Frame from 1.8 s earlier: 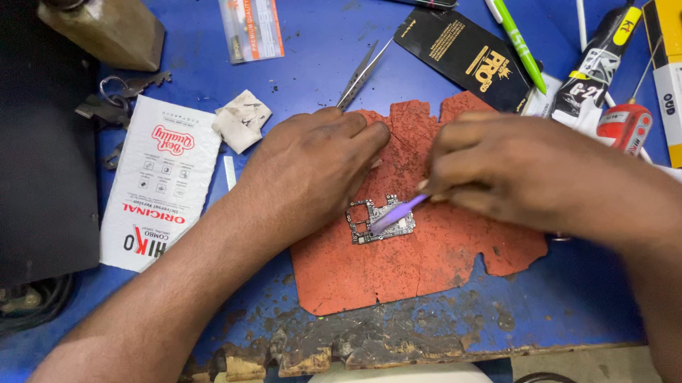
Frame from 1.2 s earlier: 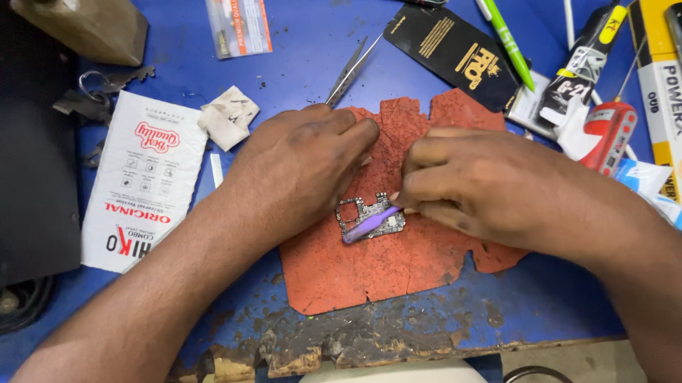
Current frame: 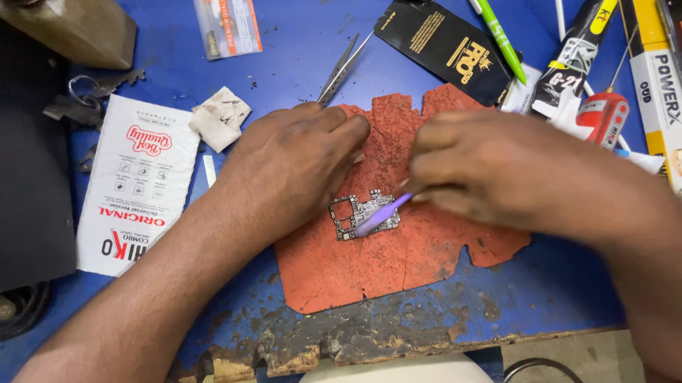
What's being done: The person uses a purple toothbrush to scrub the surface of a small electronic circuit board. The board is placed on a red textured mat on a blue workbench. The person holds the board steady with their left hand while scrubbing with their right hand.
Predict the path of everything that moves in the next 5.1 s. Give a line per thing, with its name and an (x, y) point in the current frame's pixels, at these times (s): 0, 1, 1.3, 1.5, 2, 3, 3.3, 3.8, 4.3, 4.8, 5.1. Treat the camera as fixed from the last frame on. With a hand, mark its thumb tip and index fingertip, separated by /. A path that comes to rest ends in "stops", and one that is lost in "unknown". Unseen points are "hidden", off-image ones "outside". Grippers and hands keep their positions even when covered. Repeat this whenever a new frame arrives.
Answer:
purple toothbrush: (384, 214) (366, 213) (359, 215) (384, 202) (361, 217) (359, 209) (365, 203) (382, 200) (371, 211) (383, 205) (366, 214)
right hand: (433, 209)/(424, 192) (412, 212)/(400, 196) (410, 216)/(402, 197) (425, 200)/(412, 182) (413, 218)/(404, 200) (411, 209)/(396, 189) (411, 203)/(397, 185) (428, 200)/(416, 185) (421, 208)/(404, 191) (428, 204)/(416, 186) (420, 211)/(407, 198)

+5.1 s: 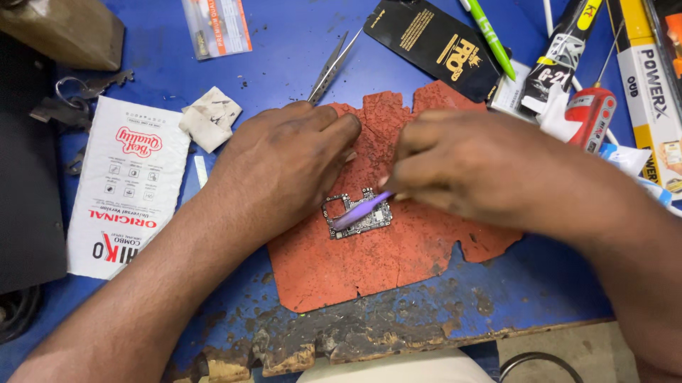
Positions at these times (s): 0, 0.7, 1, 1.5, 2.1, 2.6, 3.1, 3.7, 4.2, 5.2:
purple toothbrush: (361, 210) (359, 219) (353, 224) (384, 203) (368, 209) (386, 193) (362, 210) (361, 213) (388, 196) (382, 195)
right hand: (415, 205)/(402, 193) (410, 214)/(397, 199) (403, 222)/(398, 207) (425, 193)/(412, 179) (420, 203)/(406, 186) (427, 184)/(417, 171) (419, 207)/(405, 190) (422, 207)/(402, 192) (434, 185)/(420, 173) (428, 186)/(414, 173)

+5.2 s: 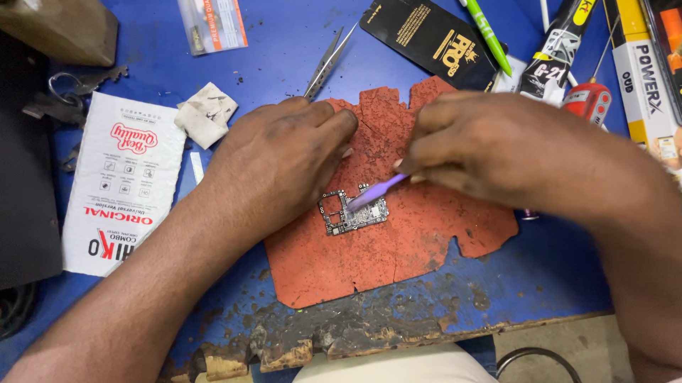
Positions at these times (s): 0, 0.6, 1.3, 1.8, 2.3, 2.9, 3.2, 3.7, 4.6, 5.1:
purple toothbrush: (376, 191) (363, 202) (369, 197) (360, 200) (362, 206) (366, 212) (380, 196) (358, 217) (384, 210) (355, 225)
right hand: (422, 183)/(408, 170) (419, 198)/(400, 185) (425, 192)/(403, 176) (411, 197)/(396, 182) (427, 198)/(403, 189) (413, 208)/(400, 195) (423, 186)/(400, 170) (416, 212)/(402, 200) (425, 199)/(416, 185) (415, 221)/(415, 212)

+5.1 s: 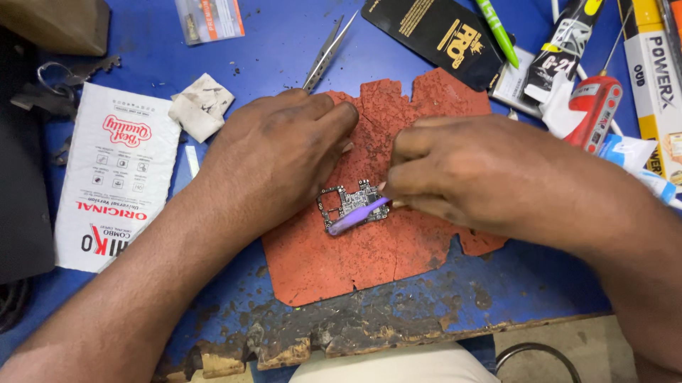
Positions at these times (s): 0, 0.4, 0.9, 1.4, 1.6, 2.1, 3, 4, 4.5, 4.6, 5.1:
purple toothbrush: (358, 216) (356, 218) (381, 202) (357, 217) (386, 198) (358, 209) (394, 198) (384, 201) (364, 210) (384, 198) (377, 197)
left hand: (342, 146)/(336, 130) (343, 146)/(337, 131) (345, 146)/(337, 132) (344, 145)/(336, 132) (349, 146)/(337, 134) (345, 145)/(340, 127) (308, 214)/(320, 187) (341, 156)/(354, 143) (344, 161)/(349, 143) (346, 159)/(348, 143) (338, 158)/(345, 136)
right hand: (420, 213)/(419, 204) (418, 215)/(411, 199) (428, 195)/(418, 181) (420, 216)/(399, 198) (431, 194)/(416, 177) (419, 202)/(427, 189) (443, 192)/(439, 173) (435, 194)/(430, 179) (414, 208)/(411, 200) (438, 195)/(429, 181) (426, 190)/(416, 175)

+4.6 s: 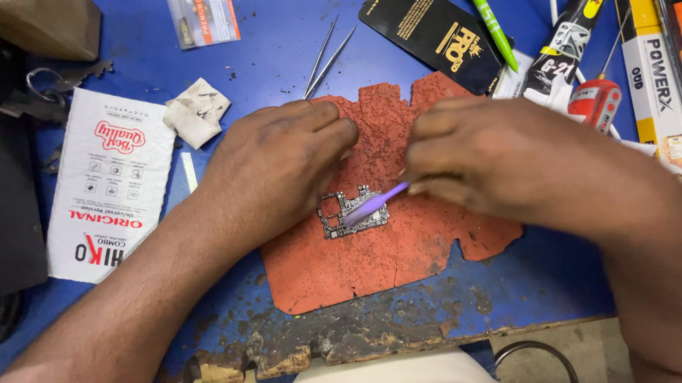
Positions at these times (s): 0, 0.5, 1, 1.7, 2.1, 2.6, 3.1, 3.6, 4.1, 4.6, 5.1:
purple toothbrush: (375, 203) (368, 203) (357, 210) (360, 208) (374, 199) (362, 199) (344, 202) (375, 193) (359, 199) (355, 205) (385, 207)
right hand: (429, 200)/(420, 186) (417, 195)/(407, 180) (410, 208)/(402, 194) (413, 204)/(407, 189) (423, 195)/(419, 181) (415, 199)/(408, 181) (405, 209)/(391, 195) (422, 191)/(411, 173) (413, 199)/(406, 184) (412, 208)/(397, 191) (424, 209)/(419, 192)

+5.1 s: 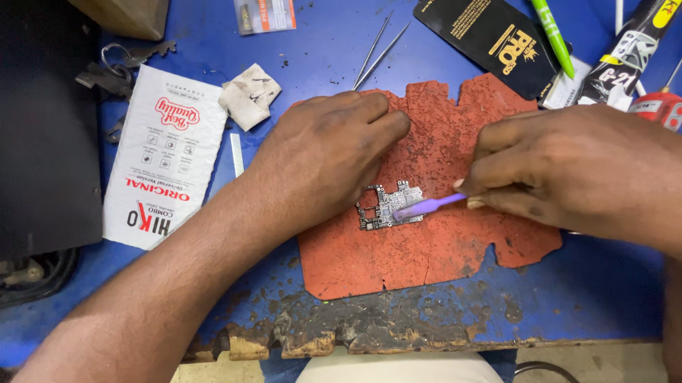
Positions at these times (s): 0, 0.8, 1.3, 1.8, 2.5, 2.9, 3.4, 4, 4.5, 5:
purple toothbrush: (428, 206) (409, 214) (412, 212) (412, 193) (407, 191) (394, 195) (428, 189) (405, 192) (419, 192) (395, 199)
right hand: (470, 212)/(465, 195) (473, 218)/(453, 202) (472, 216)/(460, 201) (465, 196)/(459, 181) (479, 201)/(457, 190) (468, 208)/(450, 194) (479, 191)/(469, 177) (464, 201)/(448, 185) (476, 198)/(469, 186) (460, 215)/(450, 200)

